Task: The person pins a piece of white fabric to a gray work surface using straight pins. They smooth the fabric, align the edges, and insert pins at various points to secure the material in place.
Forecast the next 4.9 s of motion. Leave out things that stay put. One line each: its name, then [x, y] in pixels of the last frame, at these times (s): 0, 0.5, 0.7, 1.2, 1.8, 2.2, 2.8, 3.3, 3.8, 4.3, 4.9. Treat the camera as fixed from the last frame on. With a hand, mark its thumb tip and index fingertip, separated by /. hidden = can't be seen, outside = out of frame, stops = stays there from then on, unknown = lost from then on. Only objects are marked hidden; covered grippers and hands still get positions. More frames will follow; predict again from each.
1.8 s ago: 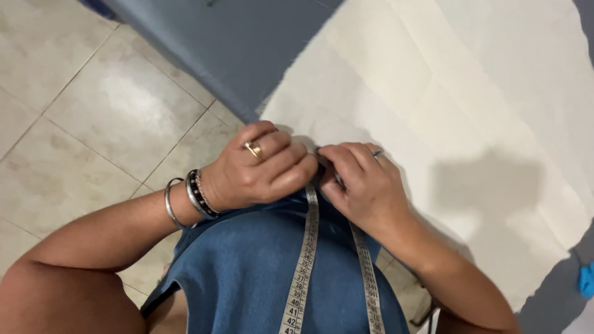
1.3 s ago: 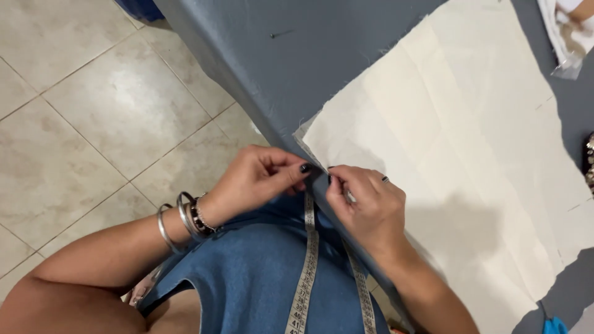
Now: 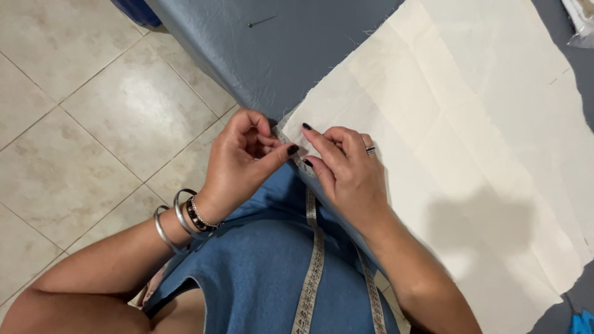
white and gray layered fabric: [455, 158] [468, 152] [474, 158] [484, 153] [473, 149] [462, 130] [456, 147] [465, 159] [463, 159] [462, 156] [459, 152]
straight pin with dark green head: [261, 21] [261, 21] [261, 21] [261, 21] [261, 21] [281, 65] [310, 128] [307, 128] [313, 128] [310, 136] [309, 131]
left hand: [294, 146]/[269, 133] [290, 145]/[286, 133] [282, 144]/[285, 127] [283, 139]/[281, 134] [282, 141]/[288, 134] [280, 140]/[287, 131] [280, 142]/[283, 121] [293, 141]/[282, 120] [303, 148]/[295, 141] [295, 141]/[292, 143] [298, 140]/[295, 144]
right hand: [310, 154]/[307, 131] [297, 165]/[296, 137] [282, 196]/[290, 132] [280, 203]/[291, 129] [272, 39]/[264, 27] [244, 26]/[245, 20] [318, 129]/[316, 122] [316, 131]/[316, 125] [327, 126]/[325, 123] [321, 129]/[324, 129] [313, 131]/[317, 132]

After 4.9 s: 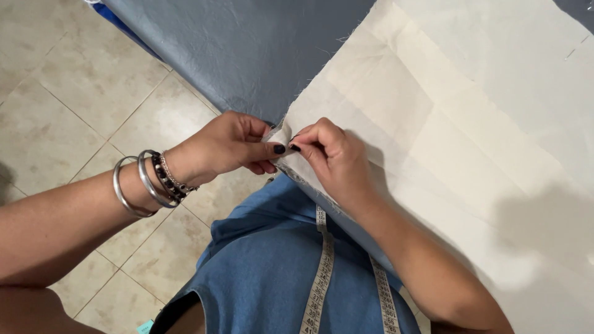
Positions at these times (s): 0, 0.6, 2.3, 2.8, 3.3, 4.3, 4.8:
white and gray layered fabric: [459, 144] [458, 140] [499, 163] [482, 155] [461, 133] [457, 129] [447, 133]
left hand: [283, 151]/[282, 155] [283, 153]/[284, 160] [336, 204]/[371, 168] [304, 166]/[315, 161] [325, 145]/[360, 122] [527, 293]/[568, 281] [514, 320]/[578, 286]
right hand: [294, 140]/[298, 141] [303, 130]/[302, 133] [502, 325]/[557, 315] outside outside outside [497, 316]/[556, 305]

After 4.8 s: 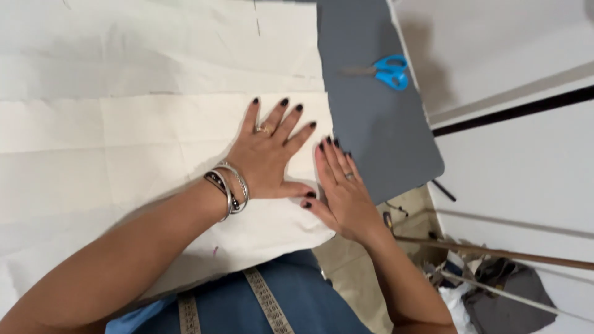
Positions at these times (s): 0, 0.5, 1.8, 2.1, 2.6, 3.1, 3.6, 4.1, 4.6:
white and gray layered fabric: [139, 125] [139, 125] [139, 125] [139, 125] [139, 125] [139, 125] [139, 125] [150, 126] [163, 129]
silver straight pin: hidden hidden outside [342, 121] [350, 154] [340, 158] [337, 158] [333, 167] [329, 176]
left hand: [310, 193]/[311, 125] [324, 149]/[318, 104] [324, 156]/[317, 105] [325, 160]/[317, 109] [329, 173]/[327, 136] [326, 177]/[327, 136] [326, 178]/[330, 141] [321, 148]/[328, 144] [322, 146]/[331, 147]
right hand: [302, 204]/[317, 151] [322, 202]/[328, 157] outside [346, 120]/[352, 117] [356, 157]/[354, 151] [351, 160]/[348, 157] [350, 159]/[346, 157] [362, 165]/[355, 162] [337, 194]/[336, 184]

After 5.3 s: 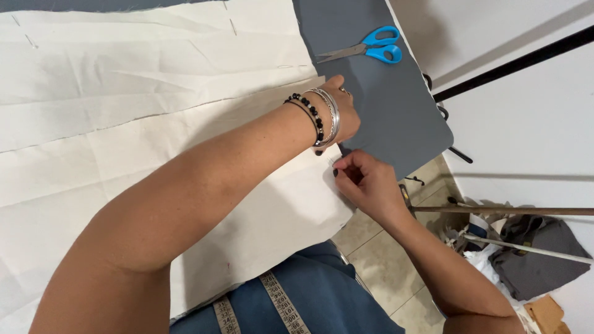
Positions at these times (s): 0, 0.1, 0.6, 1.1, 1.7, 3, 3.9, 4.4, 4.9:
white and gray layered fabric: [153, 144] [153, 144] [138, 151] [133, 151] [125, 149] [146, 155] [151, 157] [151, 160] [151, 154]
silver straight pin: [332, 167] [334, 166] hidden hidden hidden hidden [323, 143] stops
left hand: [319, 137]/[329, 143] [320, 136]/[330, 145] [297, 126]/[302, 139] [306, 143]/[311, 122] [296, 130]/[295, 134] [303, 140]/[325, 131] [309, 121]/[328, 127] [312, 122]/[321, 130] [311, 119]/[333, 131]
right hand: [340, 177]/[339, 170] [340, 177]/[340, 169] [327, 223]/[330, 221] [333, 217]/[334, 221] [325, 214]/[322, 220] [320, 190]/[316, 186] [328, 160]/[328, 155] [328, 153]/[333, 156] [326, 152]/[325, 150]

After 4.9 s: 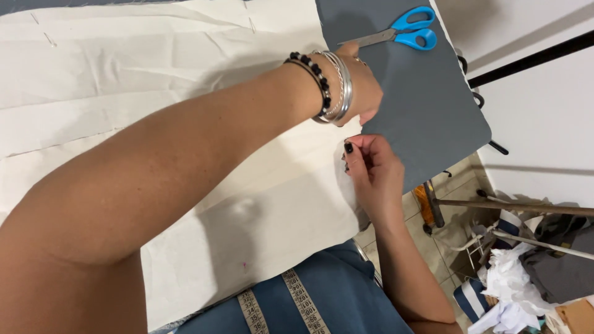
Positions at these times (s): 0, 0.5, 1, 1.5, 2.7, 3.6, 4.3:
white and gray layered fabric: [167, 148] [166, 151] [170, 149] [157, 153] [138, 160] [121, 202] [127, 160]
left hand: [334, 110]/[358, 123] [338, 136]/[344, 132] [309, 109]/[330, 95] [319, 131]/[326, 94] [298, 115]/[289, 63] [29, 164]/outside outside
right hand: [350, 148]/[349, 145] [346, 151]/[345, 150] [343, 158]/[357, 159] [353, 167]/[368, 135] outside [217, 125]/[189, 79] [245, 19]/outside

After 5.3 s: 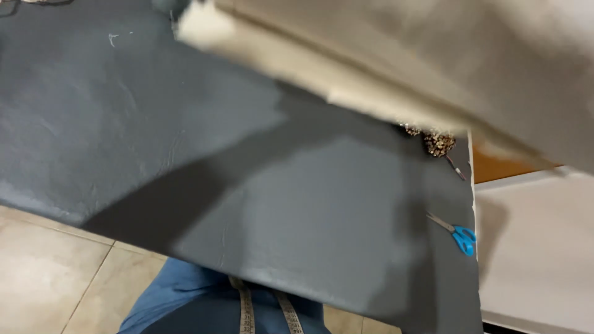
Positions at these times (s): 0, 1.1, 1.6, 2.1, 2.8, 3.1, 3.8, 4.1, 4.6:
white and gray layered fabric: hidden [297, 228] [277, 189] [273, 200] [296, 198] [298, 202] [305, 197] stops

